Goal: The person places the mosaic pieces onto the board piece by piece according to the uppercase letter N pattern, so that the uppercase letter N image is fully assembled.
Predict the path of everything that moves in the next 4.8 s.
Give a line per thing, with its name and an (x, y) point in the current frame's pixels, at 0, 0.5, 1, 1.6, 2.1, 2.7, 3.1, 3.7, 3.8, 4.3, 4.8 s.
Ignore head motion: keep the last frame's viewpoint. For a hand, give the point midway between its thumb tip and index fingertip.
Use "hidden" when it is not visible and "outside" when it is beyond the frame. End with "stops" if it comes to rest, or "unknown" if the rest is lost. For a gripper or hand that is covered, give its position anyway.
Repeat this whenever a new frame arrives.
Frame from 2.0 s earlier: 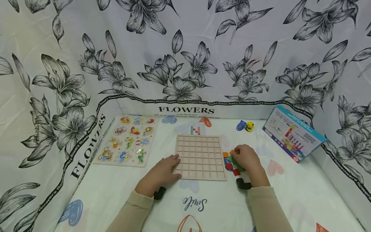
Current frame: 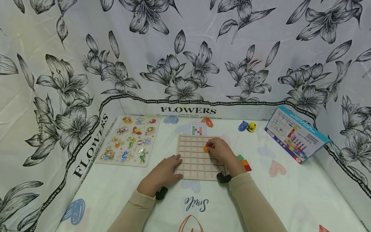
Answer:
orange square tile: (227, 155) (227, 155) (227, 154) (228, 154) (211, 151) (206, 155) stops
right hand: (202, 149) (219, 144) (224, 154) (224, 155) (209, 151) (203, 154) (202, 154) (221, 148) (230, 150) (241, 164) (243, 163)

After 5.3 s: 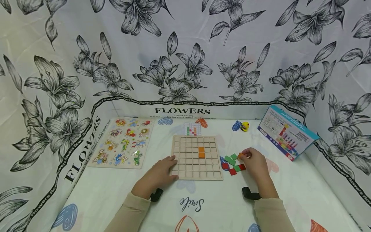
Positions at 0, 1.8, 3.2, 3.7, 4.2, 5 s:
orange square tile: (241, 157) (201, 161) stops
red square tile: (242, 167) (242, 167) (242, 166) (246, 163) (212, 162) (202, 167)
right hand: (237, 156) (198, 161) (237, 167) (241, 164) (211, 161) (199, 167)

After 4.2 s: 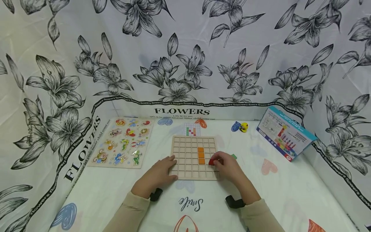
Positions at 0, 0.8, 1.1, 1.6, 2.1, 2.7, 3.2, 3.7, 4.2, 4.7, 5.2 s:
red square tile: (211, 162) (201, 167) stops
red square tile: (232, 171) (232, 171) (232, 171) (232, 171) (231, 171) (232, 170) (228, 167) (196, 157) (195, 161) stops
right hand: (210, 161) (198, 167) (198, 168) (210, 159) (228, 172) (227, 173) (222, 167) (192, 156) (190, 160) (190, 161) (208, 147)

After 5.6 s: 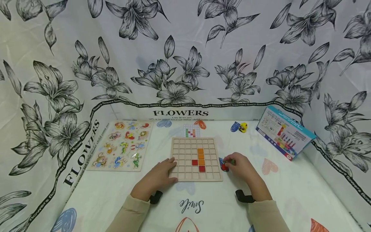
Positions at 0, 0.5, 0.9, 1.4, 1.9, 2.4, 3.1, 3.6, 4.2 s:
red square tile: (224, 168) (224, 166) (224, 166) (202, 157) (188, 153) (188, 157) stops
right hand: (221, 164) (219, 168) (221, 167) (199, 157) (184, 153) (183, 157) (202, 149) (232, 166) (234, 171)

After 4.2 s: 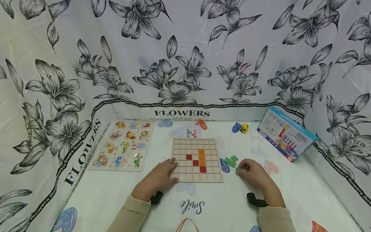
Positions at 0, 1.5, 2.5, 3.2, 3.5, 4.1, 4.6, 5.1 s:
green square tile: (239, 170) (182, 151) stops
green square tile: (228, 160) (228, 160) hidden (229, 159) (228, 159) (189, 153) (182, 154) (182, 157)
right hand: (235, 172) (178, 151) (218, 151) (223, 161) (223, 160) (185, 153) (178, 153) (179, 157)

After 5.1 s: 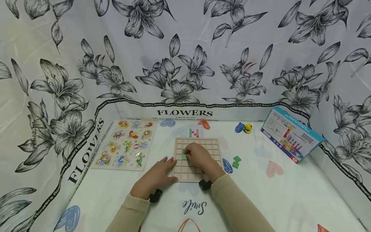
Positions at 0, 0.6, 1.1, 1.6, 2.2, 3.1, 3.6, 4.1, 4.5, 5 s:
green square tile: (237, 159) (237, 159) (236, 158) (240, 161) (218, 153) (184, 163) stops
right hand: (181, 157) (183, 151) (231, 154) (236, 162) (215, 153) (180, 162) (180, 164) (190, 152) (221, 155) (230, 167)

